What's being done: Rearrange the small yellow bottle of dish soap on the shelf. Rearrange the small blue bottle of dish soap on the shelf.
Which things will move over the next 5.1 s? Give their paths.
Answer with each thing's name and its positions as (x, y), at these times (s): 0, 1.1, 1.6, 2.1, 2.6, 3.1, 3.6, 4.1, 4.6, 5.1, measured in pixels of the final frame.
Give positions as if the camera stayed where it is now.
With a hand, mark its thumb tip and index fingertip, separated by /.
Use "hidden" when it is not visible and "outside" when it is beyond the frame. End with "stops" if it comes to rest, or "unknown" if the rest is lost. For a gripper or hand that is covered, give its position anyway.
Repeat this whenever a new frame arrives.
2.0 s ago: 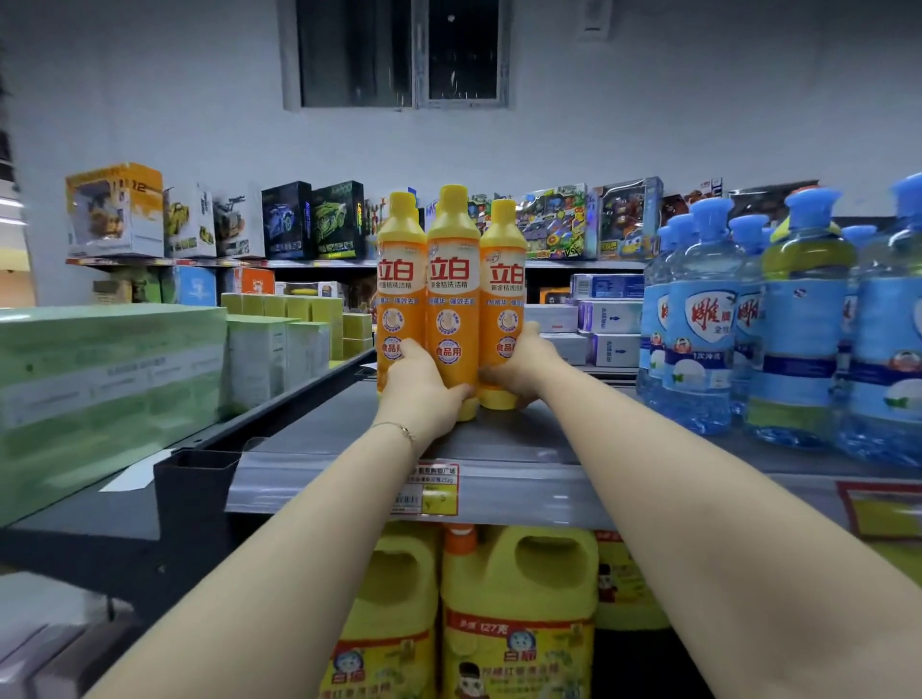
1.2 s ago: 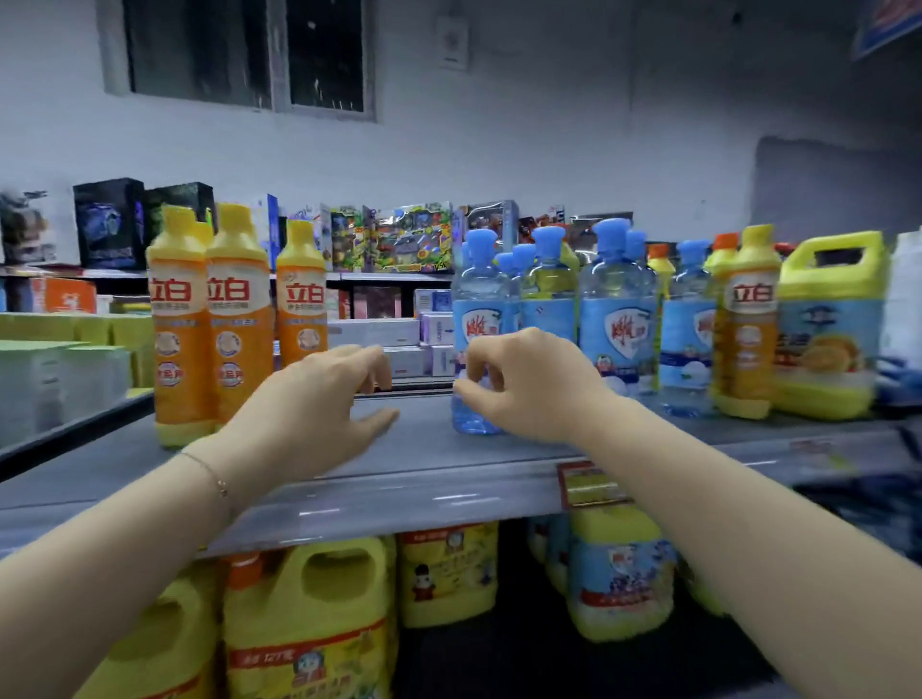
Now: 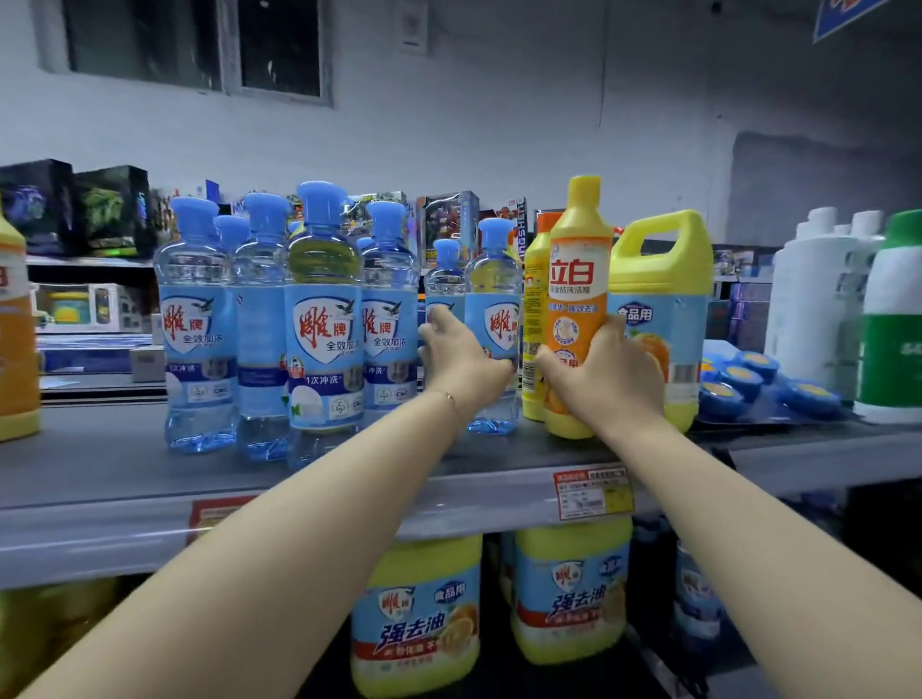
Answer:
small orange dish soap bottle with yellow cap: (578, 308) (610, 322) (607, 321) (592, 319) (568, 295) (244, 221) outside outside outside outside
small clear blue dish soap bottle: (493, 327) (435, 320) stops
left hand: (518, 360)/(456, 320) (569, 349)/(526, 330) (556, 366)/(544, 348) (560, 359)/(540, 342) (505, 343)/(500, 322) (145, 335)/(147, 312) outside outside outside (90, 413)/(97, 364)
right hand: (538, 341)/(585, 329) (567, 351)/(614, 335) (568, 352)/(611, 341) (554, 354)/(599, 333) (525, 331)/(575, 314) (189, 291)/(257, 272) outside/(3, 294) outside outside/(15, 339) outside/(42, 347)

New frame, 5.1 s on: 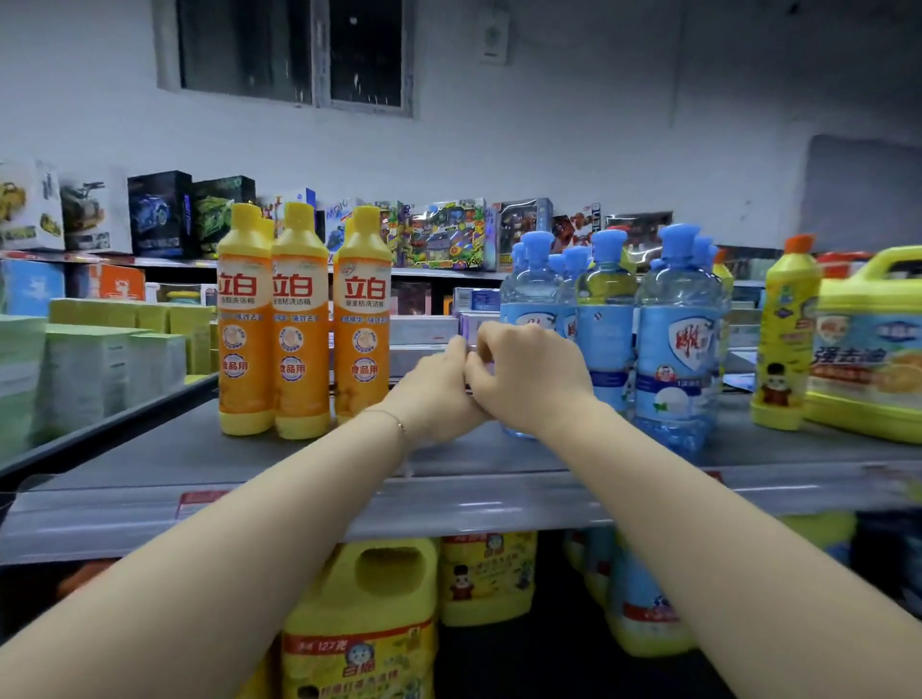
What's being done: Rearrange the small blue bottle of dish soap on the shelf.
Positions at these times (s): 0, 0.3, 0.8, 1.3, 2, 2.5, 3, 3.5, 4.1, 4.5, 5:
small yellow dish soap bottle with orange cap: hidden hidden (670, 322) (670, 322) (670, 322) (670, 322) (670, 322) (641, 318) (702, 292) (779, 288) outside
small clear blue dish soap bottle: (606, 334) (606, 334) (606, 334) (590, 337) (578, 337) stops
small clear blue dish soap bottle: (676, 342) (676, 342) (676, 342) (676, 342) (675, 340) (722, 341) (742, 339) (733, 339) (729, 339) (742, 341) (736, 341)
left hand: (500, 403)/(478, 364) (553, 376)/(519, 349) (556, 352)/(522, 316) (610, 374)/(561, 347) (606, 385)/(560, 338) (600, 382)/(567, 345) (658, 368)/(654, 341) (642, 365)/(577, 332) (688, 331)/(642, 309) (749, 326)/(689, 309) (897, 427)/(852, 385)
right hand: (469, 345)/(483, 351) (555, 360)/(575, 366) (594, 368)/(616, 385) (627, 374)/(646, 393) (632, 389)/(670, 317) (670, 394)/(711, 317) (689, 395)/(728, 322) (696, 388)/(704, 328) (692, 383)/(716, 319) (762, 351)/(750, 328) (848, 378)/(850, 368)

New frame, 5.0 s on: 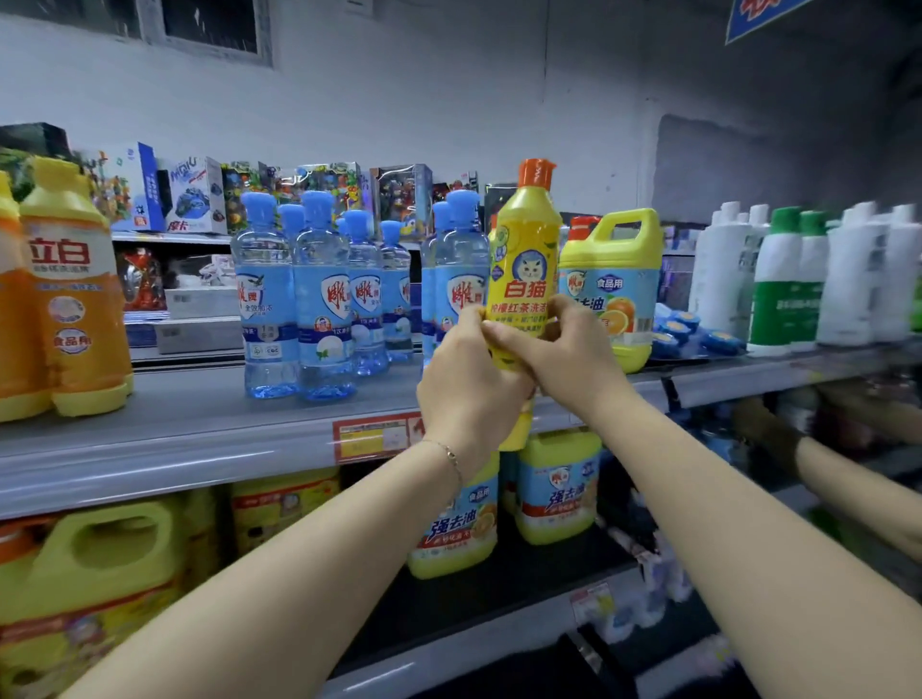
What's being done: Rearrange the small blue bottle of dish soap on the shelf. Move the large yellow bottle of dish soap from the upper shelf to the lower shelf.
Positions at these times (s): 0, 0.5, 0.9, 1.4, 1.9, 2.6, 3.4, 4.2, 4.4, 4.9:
small yellow dish soap bottle with orange cap: (521, 303) (606, 285) (575, 267) (554, 286) stops
large yellow dish soap jug with blue label: (611, 293) (611, 293) (611, 293) (611, 293) (611, 292) (636, 278) (607, 360) (482, 523) (480, 521) (493, 518)
left hand: (528, 359)/(502, 327) (601, 350)/(581, 288) (567, 325)/(570, 287) (562, 332)/(545, 304) (600, 328)/(591, 320) (591, 351)/(582, 347) (626, 429)/(569, 370) (472, 584)/(436, 538) (475, 577)/(444, 531) (487, 568)/(457, 515)
right hand: (487, 322)/(504, 314) (575, 299)/(584, 296) (554, 284)/(580, 276) (550, 301)/(577, 276) (628, 300)/(662, 289) (646, 282)/(674, 278) (667, 388)/(647, 359) (509, 576)/(500, 501) (503, 567)/(496, 500) (505, 568)/(494, 501)

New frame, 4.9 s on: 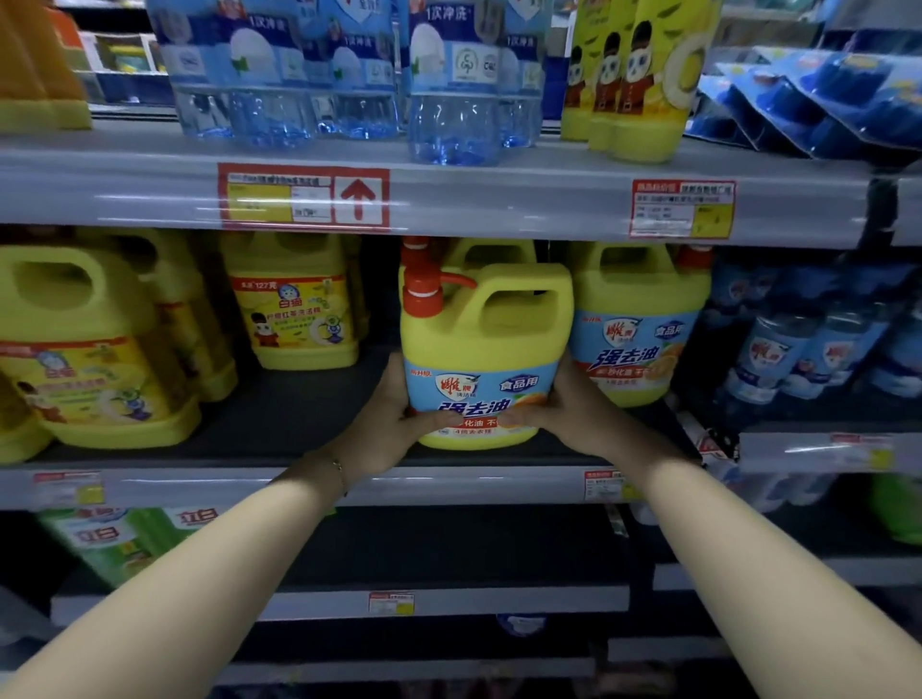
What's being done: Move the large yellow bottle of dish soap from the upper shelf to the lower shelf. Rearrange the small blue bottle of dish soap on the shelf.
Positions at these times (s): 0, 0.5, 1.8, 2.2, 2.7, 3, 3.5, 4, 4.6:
large yellow dish soap jug with blue label: (484, 357) (516, 357) (619, 369) stops
small clear blue dish soap bottle: (259, 43) (259, 43) (259, 43) (259, 43) (259, 43) (259, 43) (259, 43) outside outside
small clear blue dish soap bottle: (454, 50) (454, 50) (454, 50) (454, 50) outside outside outside outside outside
small clear blue dish soap bottle: (520, 55) (520, 55) (520, 55) (520, 55) (520, 55) outside outside outside outside
left hand: (466, 413)/(444, 344) (493, 411)/(471, 346) (582, 395)/(565, 380) (459, 88)/(442, 22) (486, 76)/(427, 7) (396, 70)/(316, 10) (392, 94)/(330, 33) (304, 63)/(219, 26) (323, 69)/(257, 81)
right hand: (489, 419)/(515, 342) (526, 412)/(541, 344) (572, 376)/(579, 389) (559, 78)/(562, 89) outside outside (406, 45)/(490, 10) (428, 74)/(478, 28) (419, 82)/(448, 36)

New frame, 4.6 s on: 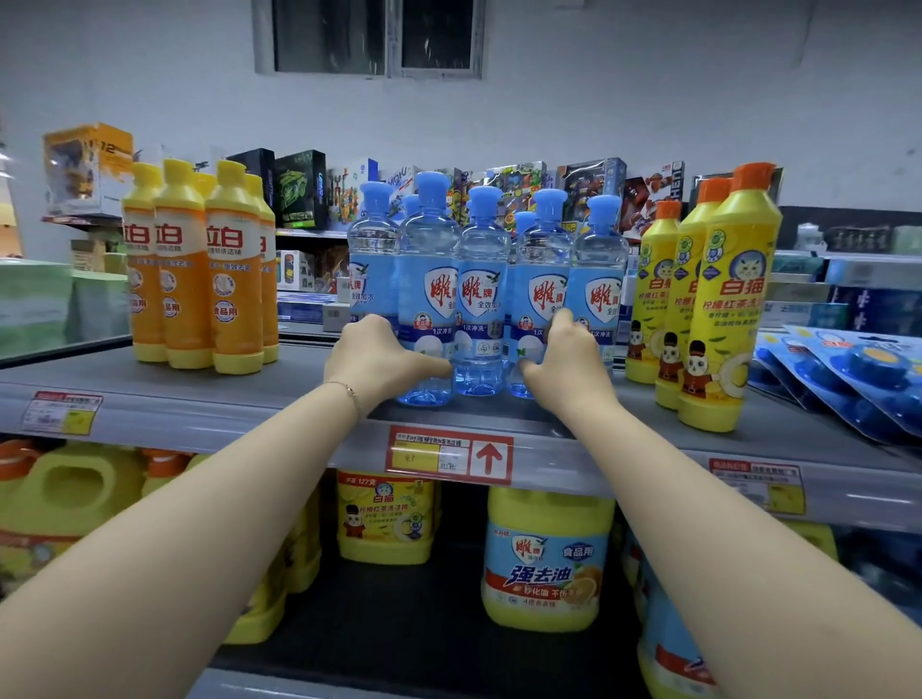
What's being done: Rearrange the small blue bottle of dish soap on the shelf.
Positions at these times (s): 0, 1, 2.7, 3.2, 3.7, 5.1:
small clear blue dish soap bottle: (373, 284) (376, 286) (431, 289) stops
small clear blue dish soap bottle: (429, 290) (483, 294) stops
left hand: (469, 362)/(413, 354) (404, 314)/(346, 299) (447, 357)/(414, 334) (444, 359)/(419, 336) (447, 360)/(415, 335) (485, 362)/(416, 317)
right hand: (526, 357)/(547, 329) (576, 347)/(616, 323) unknown

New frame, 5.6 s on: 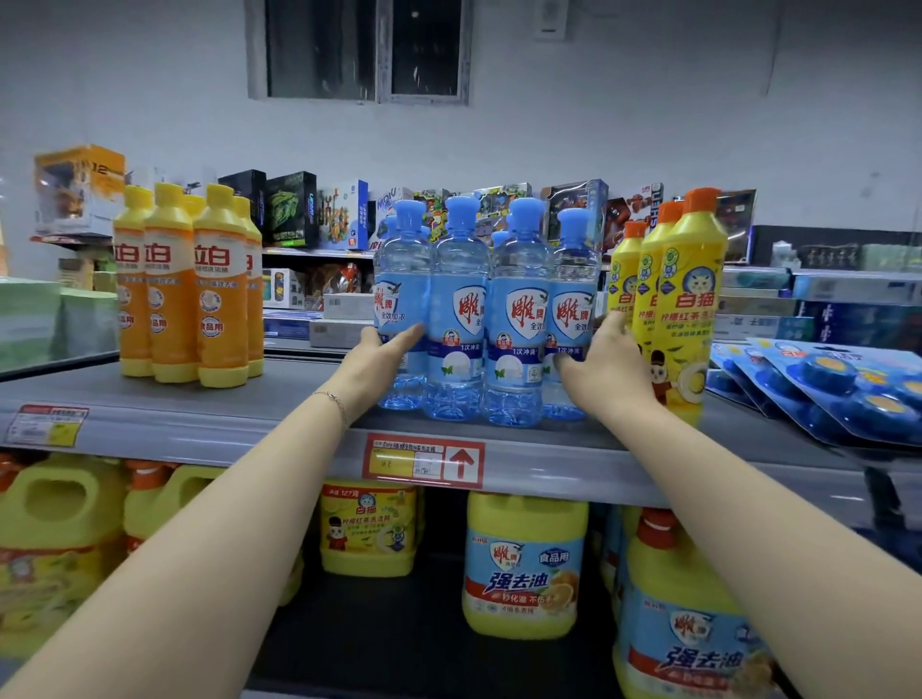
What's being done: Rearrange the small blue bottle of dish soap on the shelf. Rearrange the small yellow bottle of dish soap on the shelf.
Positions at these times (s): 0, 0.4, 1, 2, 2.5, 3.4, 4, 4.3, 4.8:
left hand: (415, 322)/(394, 330) (401, 337)/(396, 340) (372, 341)/(351, 331) (390, 320)/(404, 319) (405, 296)/(413, 314) (197, 341)/(172, 351) (174, 331)/(106, 279) (182, 335)/(134, 293) (184, 338)/(144, 303)
right hand: (553, 353)/(591, 323) (551, 362)/(581, 328) (393, 354)/(397, 343) (375, 362)/(378, 355) (376, 367)/(380, 363) (221, 331)/(240, 318) (196, 340)/(252, 311) (196, 343)/(239, 311) (182, 346)/(237, 307)

